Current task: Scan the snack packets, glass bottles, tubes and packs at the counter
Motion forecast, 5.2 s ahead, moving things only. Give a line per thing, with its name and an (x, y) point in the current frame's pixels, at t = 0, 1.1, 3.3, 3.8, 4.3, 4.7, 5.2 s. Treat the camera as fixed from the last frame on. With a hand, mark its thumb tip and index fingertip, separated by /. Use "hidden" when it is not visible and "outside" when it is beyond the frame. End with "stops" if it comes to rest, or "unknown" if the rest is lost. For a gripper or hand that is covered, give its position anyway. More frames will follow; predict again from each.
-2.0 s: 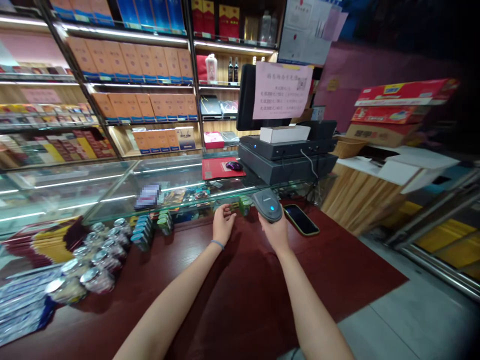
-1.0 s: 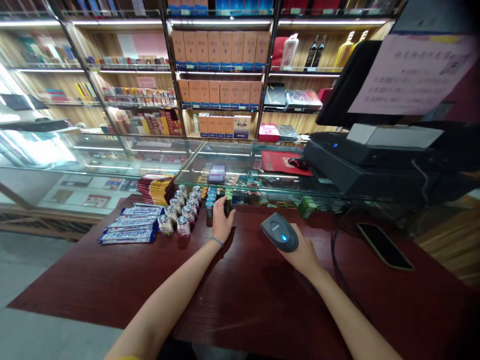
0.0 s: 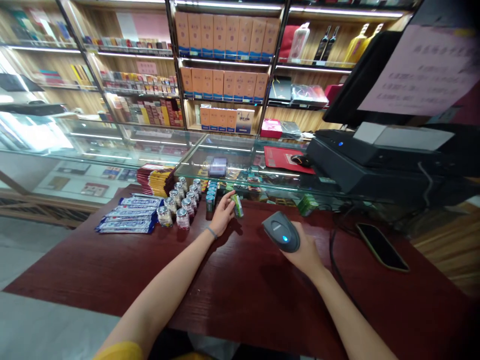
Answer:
gray handheld barcode scanner: (282, 232) (268, 240) hidden hidden (310, 214) (292, 219) (290, 222)
small green gum pack: (238, 206) (236, 207) (313, 209) stops
left hand: (234, 202)/(233, 192) (235, 202)/(234, 192) (312, 214)/(308, 210) (290, 212)/(287, 204) (236, 199)/(231, 193) (233, 202)/(229, 191) (233, 200)/(233, 189)
right hand: (282, 243)/(284, 226) (276, 249)/(274, 235) unknown

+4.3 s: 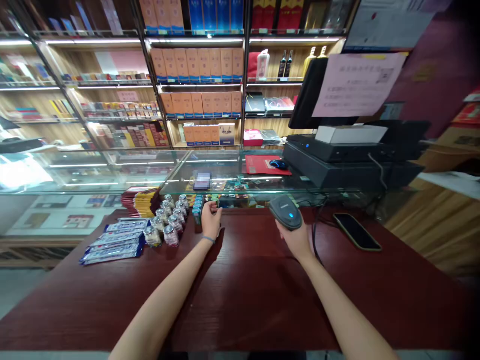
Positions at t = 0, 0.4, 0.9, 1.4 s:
gray handheld barcode scanner: (287, 212) (273, 220) (272, 222) (271, 228)
small green gum pack: (216, 206) (215, 208) (217, 206) (224, 212)
right hand: (273, 222)/(281, 218) (266, 230)/(272, 222) (264, 233)/(270, 221) (267, 237)/(271, 223)

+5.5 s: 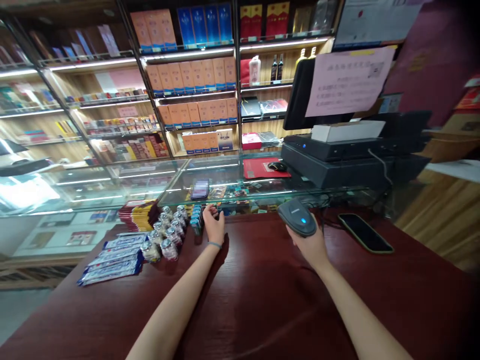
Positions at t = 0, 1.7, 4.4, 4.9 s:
small green gum pack: hidden (220, 225) (301, 221) (301, 225)
left hand: (222, 212)/(214, 205) (219, 222)/(217, 213) (301, 226)/(295, 218) (279, 229)/(272, 216)

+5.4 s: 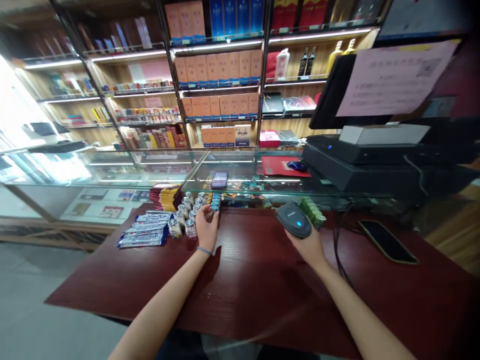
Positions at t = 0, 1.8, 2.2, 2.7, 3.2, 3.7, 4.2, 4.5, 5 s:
gray handheld barcode scanner: (294, 220) (255, 257) (263, 246) (289, 222) (341, 208) (349, 208) (346, 209) (334, 210) (274, 229)
small blue-green gum pack: hidden (219, 220) (224, 220) (231, 221) (289, 204) (297, 201) (296, 201) (294, 202) (291, 204)
left hand: (217, 213)/(211, 206) (219, 215)/(219, 207) (228, 224)/(225, 218) (232, 226)/(231, 218) (288, 210)/(285, 202) (297, 205)/(294, 201) (295, 207)/(293, 202) (282, 206)/(275, 196) (223, 214)/(218, 204)
right hand: (286, 229)/(292, 219) (268, 265)/(258, 247) (273, 253)/(268, 238) (289, 231)/(292, 221) (327, 216)/(338, 212) (333, 214)/(345, 212) (332, 215)/(342, 212) (323, 218)/(331, 212) (276, 237)/(278, 229)

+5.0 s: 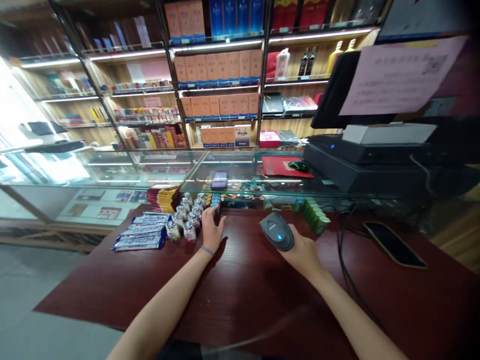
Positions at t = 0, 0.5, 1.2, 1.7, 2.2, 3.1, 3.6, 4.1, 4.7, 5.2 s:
gray handheld barcode scanner: (277, 231) (266, 240) (263, 251) (263, 255) (286, 228) (361, 210) (360, 210) (352, 210) (294, 218) (270, 234)
small blue-green gum pack: (216, 213) (215, 209) (227, 219) (228, 220) (230, 217) (301, 206) (297, 206) (301, 207) stops
left hand: (223, 215)/(218, 205) (221, 218)/(218, 204) (225, 215)/(225, 206) (224, 214)/(226, 206) (230, 217)/(228, 210) (302, 209)/(299, 205) (302, 208)/(298, 205) (299, 210)/(293, 201) (226, 209)/(220, 201) (222, 213)/(212, 197)
right hand: (279, 240)/(281, 231) (277, 248)/(270, 235) (276, 257)/(267, 240) (275, 263)/(266, 249) (289, 238)/(290, 226) (345, 216)/(356, 215) (344, 215)/(356, 213) (338, 216)/(349, 213) (288, 229)/(296, 221) (271, 243)/(273, 233)

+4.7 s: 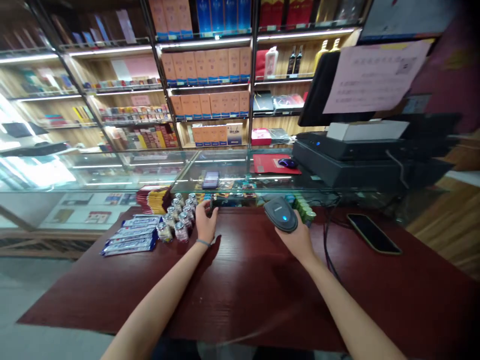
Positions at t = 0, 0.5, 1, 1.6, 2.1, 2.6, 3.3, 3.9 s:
gray handheld barcode scanner: (281, 214) (259, 231) (259, 233) (249, 253) (251, 249) (287, 215) (337, 203) (335, 204)
small blue-green gum pack: (207, 204) (207, 204) (207, 209) (223, 219) (222, 219) (240, 218) (290, 205) (291, 204)
left hand: (217, 208)/(211, 201) (214, 212)/(203, 197) (212, 210)/(209, 202) (220, 212)/(224, 206) (220, 212)/(223, 205) (241, 216)/(238, 207) (292, 207)/(288, 204) (292, 209)/(287, 206)
right hand: (276, 224)/(283, 217) (261, 239)/(262, 229) (262, 241)/(262, 229) (261, 258)/(252, 244) (264, 255)/(256, 240) (286, 224)/(292, 215) (326, 211)/(336, 208) (323, 211)/(336, 208)

